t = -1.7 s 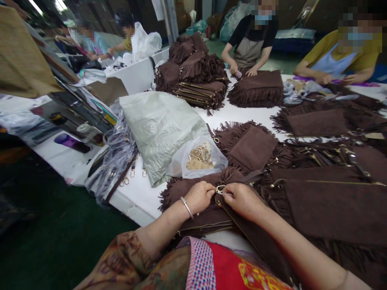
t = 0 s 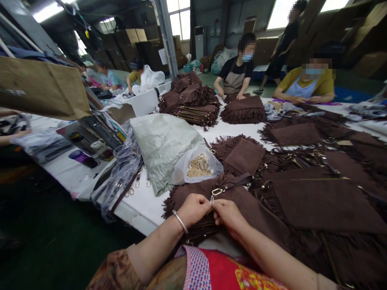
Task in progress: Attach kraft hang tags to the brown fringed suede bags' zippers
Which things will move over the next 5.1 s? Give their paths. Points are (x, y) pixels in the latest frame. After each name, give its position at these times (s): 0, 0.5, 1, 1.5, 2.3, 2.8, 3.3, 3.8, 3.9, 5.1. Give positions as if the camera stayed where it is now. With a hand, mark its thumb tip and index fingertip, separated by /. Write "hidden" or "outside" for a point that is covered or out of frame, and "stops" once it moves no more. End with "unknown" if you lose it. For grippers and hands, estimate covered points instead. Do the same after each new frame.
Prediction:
brown fringed suede bag: (254, 219) (245, 210) (253, 213) (255, 213) (236, 196) hidden hidden hidden hidden hidden
kraft hang tag with string: (216, 216) (215, 215) (211, 211) (215, 198) (189, 168) hidden hidden hidden hidden hidden
brown fringed suede bag: (245, 158) (245, 158) (245, 158) (245, 158) (245, 158) (245, 158) (243, 156) (248, 150) (249, 148) (256, 142)
left hand: (209, 204)/(210, 211) (209, 208)/(210, 215) (208, 193)/(207, 200) (211, 204)/(215, 205) (188, 165)/(189, 166) unknown
right hand: (212, 203)/(211, 211) (212, 206)/(212, 211) (213, 205)/(212, 210) (216, 197)/(214, 195) (258, 231)/(244, 200) unknown

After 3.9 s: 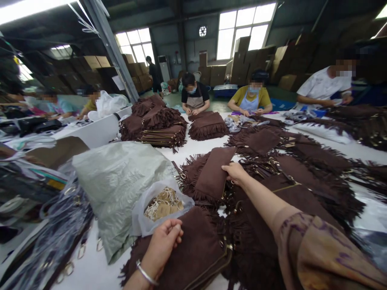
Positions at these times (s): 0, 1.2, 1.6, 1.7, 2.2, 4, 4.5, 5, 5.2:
brown fringed suede bag: (215, 172) (205, 183) (200, 187) (200, 185) (275, 274) (216, 261) (209, 253) (210, 262) (211, 267)
left hand: (182, 225)/(182, 224) (206, 216)/(182, 194) (203, 208)/(200, 203) (202, 209)/(201, 207) outside (165, 207)/(167, 206) unknown
right hand: (221, 166)/(222, 166) (232, 164)/(237, 161) (233, 171)/(239, 167) (239, 169)/(245, 166) (279, 232)/(309, 184) (211, 225)/(211, 223) (216, 224)/(216, 223) (218, 231)/(214, 227) (214, 228)/(209, 224)

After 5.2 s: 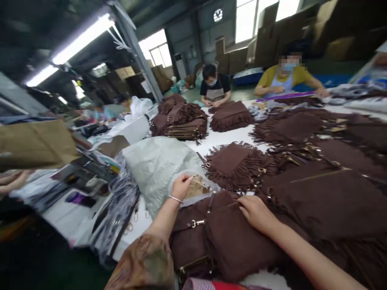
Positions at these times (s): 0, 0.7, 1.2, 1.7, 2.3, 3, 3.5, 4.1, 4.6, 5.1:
brown fringed suede bag: (241, 238) (237, 247) (239, 238) (241, 239) (236, 235) (236, 235) (237, 235) (239, 235) (240, 236) (242, 233)
kraft hang tag with string: (197, 184) (215, 205) hidden hidden hidden (238, 227) (238, 226) (240, 226) (221, 231) (211, 228)
left hand: (190, 179)/(192, 181) (214, 201)/(213, 205) (204, 214)/(209, 213) (199, 225)/(201, 226) (203, 226)/(206, 225) (202, 220)/(204, 224) (201, 225)/(205, 222) (203, 221)/(205, 224) (193, 206)/(196, 211) (196, 223)/(199, 227)
right hand: (242, 207)/(237, 203) (213, 205)/(211, 206) (217, 214)/(213, 214) (212, 215)/(211, 219) (207, 214)/(205, 217) (206, 219)/(206, 222) (207, 222)/(206, 227) (209, 224)/(204, 227) (218, 228)/(211, 220) (207, 221)/(203, 223)

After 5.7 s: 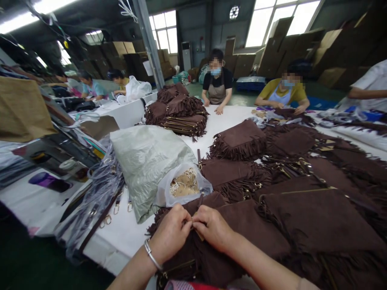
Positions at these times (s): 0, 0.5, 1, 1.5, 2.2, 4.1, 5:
kraft hang tag with string: (199, 233) (199, 235) (200, 226) (201, 217) (201, 223) hidden hidden
brown fringed suede bag: (317, 219) (317, 219) (317, 219) (317, 219) (317, 219) (337, 225) outside
left hand: (189, 220)/(191, 226) (189, 224)/(191, 227) (189, 226)/(190, 228) (195, 226)/(199, 234) (208, 230)/(205, 213) unknown
right hand: (195, 223)/(193, 229) (193, 226)/(190, 232) (198, 223)/(194, 229) (203, 216)/(199, 220) (201, 218)/(198, 222) (337, 199)/(333, 191) (336, 199)/(320, 186)

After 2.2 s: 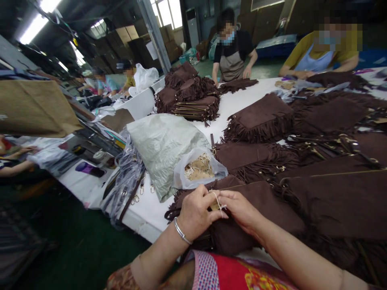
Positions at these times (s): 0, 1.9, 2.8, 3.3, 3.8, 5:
brown fringed suede bag: (336, 205) (336, 200) (305, 225) (316, 231) (278, 289) (251, 237)
right hand: (214, 198)/(212, 202) outside/(385, 171) outside/(370, 165) (381, 213)/(315, 133) (227, 230)/(214, 203) (225, 226)/(230, 221)

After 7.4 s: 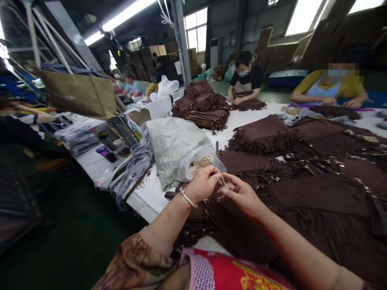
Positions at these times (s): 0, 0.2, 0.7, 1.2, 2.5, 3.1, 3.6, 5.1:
brown fringed suede bag: (242, 230) (242, 230) (242, 230) (242, 230) (238, 226) (236, 228) (238, 227) (234, 220)
kraft hang tag with string: (222, 196) (239, 217) (233, 216) (217, 199) hidden hidden hidden (221, 197)
left hand: (222, 175)/(221, 179) (214, 176)/(212, 178) (225, 203)/(228, 200) (210, 194)/(209, 190) (197, 196)/(201, 199) (198, 214)/(201, 213) (200, 210)/(205, 213) (198, 188)/(192, 173)
right hand: (222, 190)/(219, 175) (230, 197)/(223, 194) (226, 212)/(217, 190) (214, 198)/(211, 200) (208, 202)/(207, 207) (205, 212)/(203, 215) (206, 213)/(203, 214) (221, 197)/(218, 199)

